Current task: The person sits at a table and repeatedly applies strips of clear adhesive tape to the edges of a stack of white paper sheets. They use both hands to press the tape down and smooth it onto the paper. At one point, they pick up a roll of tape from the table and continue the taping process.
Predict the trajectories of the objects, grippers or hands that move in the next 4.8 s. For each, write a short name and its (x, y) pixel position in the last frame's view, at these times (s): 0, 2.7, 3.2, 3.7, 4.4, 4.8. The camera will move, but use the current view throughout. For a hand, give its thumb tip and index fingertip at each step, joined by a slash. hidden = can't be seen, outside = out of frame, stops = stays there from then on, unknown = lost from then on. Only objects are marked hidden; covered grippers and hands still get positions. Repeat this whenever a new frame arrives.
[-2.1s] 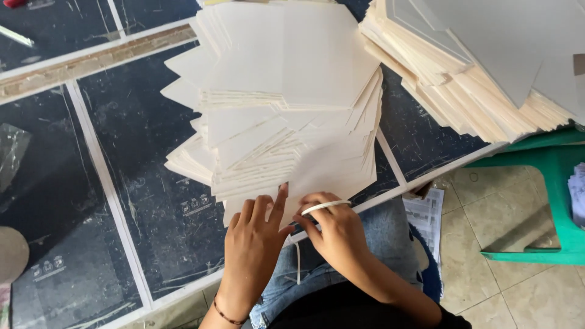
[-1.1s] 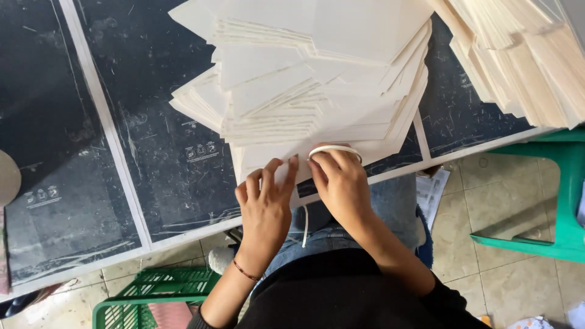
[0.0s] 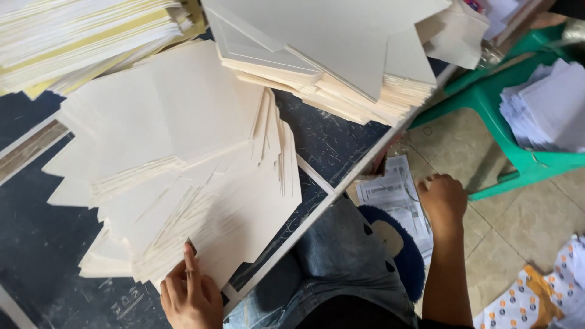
right hand: (421, 180)/(428, 180) (324, 218)/(330, 185) outside outside outside outside

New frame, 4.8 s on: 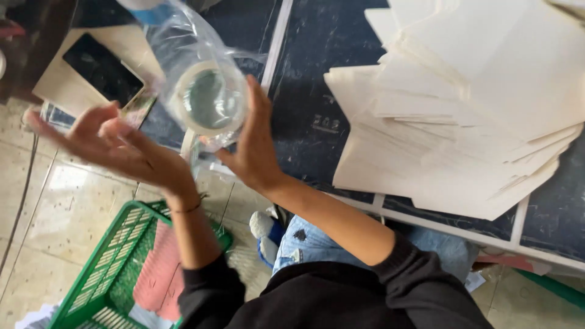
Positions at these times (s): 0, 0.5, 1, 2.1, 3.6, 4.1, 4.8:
stack of tape rolls in a clear plastic sleeve: (211, 97) (196, 64) stops
thin cream tape roll: (173, 133) (197, 154) (250, 153) hidden (413, 211) (390, 193) (362, 182)
thin cream tape roll: (172, 129) (194, 151) (244, 152) hidden (415, 207) (391, 189) (364, 177)
left hand: (123, 115)/(83, 104) (196, 141)/(152, 122) (265, 181)/(205, 144) unknown
right hand: (201, 140)/(247, 81) (251, 163)/(271, 132) (252, 171)/(256, 154) (581, 289)/(583, 291) (406, 232)/(410, 227) (387, 218)/(393, 213) (366, 200)/(368, 198)

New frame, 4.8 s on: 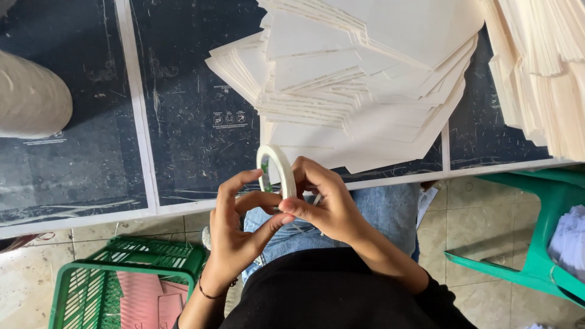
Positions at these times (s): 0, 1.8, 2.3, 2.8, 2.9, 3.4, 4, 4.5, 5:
thin cream tape roll: (279, 175) (147, 115) stops
thin cream tape roll: (273, 175) (93, 157) (121, 131) (135, 141) (170, 146) (304, 140) (338, 173) (332, 180) (322, 181)
left hand: (291, 219)/(260, 176) (193, 145)/(177, 128) (172, 137)/(125, 118) (147, 157)/(97, 145) (167, 163)/(121, 150) (353, 177)/(332, 135) (369, 202)/(324, 149) (355, 194)/(311, 144) (346, 195)/(306, 143)

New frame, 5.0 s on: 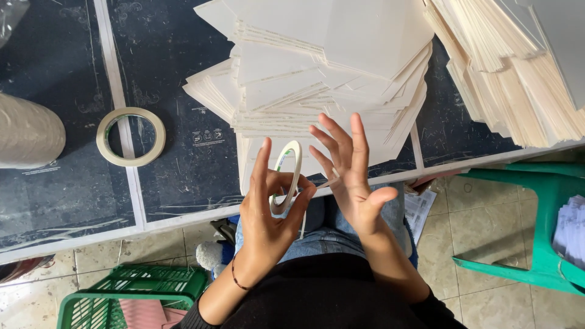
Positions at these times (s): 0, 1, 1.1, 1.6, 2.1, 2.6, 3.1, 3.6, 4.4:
thin cream tape roll: (286, 177) (318, 201) (316, 194) (321, 189) (335, 212) (332, 252) (336, 256) (335, 259) (331, 258)
left hand: (312, 190)/(266, 143) (305, 211)/(289, 164) (301, 204)/(281, 162) (311, 198)/(305, 172) (322, 214)/(323, 213) (320, 267)/(330, 256) (323, 266)/(331, 256) (322, 266)/(330, 259) outside
right hand: (397, 196)/(353, 116) (354, 192)/(335, 192) (356, 192)/(344, 189) (357, 190)/(352, 188) (353, 211)/(349, 212) (350, 250)/(349, 257) (350, 250)/(345, 255) (351, 257)/(343, 258) (357, 255)/(349, 259)

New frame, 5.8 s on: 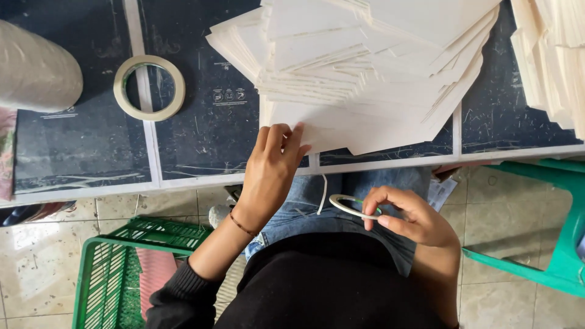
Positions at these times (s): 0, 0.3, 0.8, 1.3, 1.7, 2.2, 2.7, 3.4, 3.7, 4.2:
thin cream tape roll: (356, 207) (351, 205) (362, 192) (351, 174) (343, 160) (340, 161) (350, 149) (400, 175) (391, 177) (392, 172)
small metal cutter blade: (300, 128) (301, 135) (302, 135) (342, 149) (340, 142) (327, 145) (315, 117) (352, 117) hidden hidden
left hand: (303, 142)/(299, 127) (291, 150)/(298, 130) (304, 169)/(300, 134) (330, 176)/(335, 141) (331, 172)/(338, 136) (322, 172)/(322, 134) (331, 167)/(308, 115) (365, 173)/(347, 115) (365, 165)/(358, 120) (362, 161)/(348, 120)
right hand: (377, 219)/(367, 218) (371, 216)/(361, 216) (393, 198)/(385, 197) (371, 191)/(369, 190) (360, 194)/(360, 194) (346, 194)/(346, 196) (335, 187)/(333, 189) (407, 224)/(404, 138) (371, 225)/(382, 156) (354, 207)/(371, 148)

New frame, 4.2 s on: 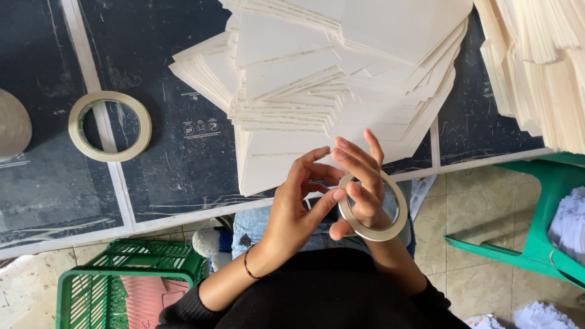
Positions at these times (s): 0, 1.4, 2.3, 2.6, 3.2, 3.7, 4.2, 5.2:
thin cream tape roll: (372, 205) (376, 182) (375, 183) (389, 186) (374, 183) (386, 184) (380, 214) (307, 213)
small metal cutter blade: hidden (284, 98) (288, 99) (291, 102) (293, 96) (323, 149) (317, 148) (237, 152)
left hand: (342, 192)/(325, 149) (312, 156)/(277, 95) (313, 156)/(283, 98) (306, 152)/(285, 101) (313, 156)/(287, 94) (298, 174)/(324, 147) (282, 176)/(307, 148) (247, 189)/(229, 151)
right hand: (337, 242)/(349, 187) (335, 149)/(344, 154) (332, 152)/(339, 157) (345, 153)/(351, 159) (333, 151)/(339, 153) (343, 150)/(356, 155) (339, 178)/(338, 174) (260, 189)/(261, 191)

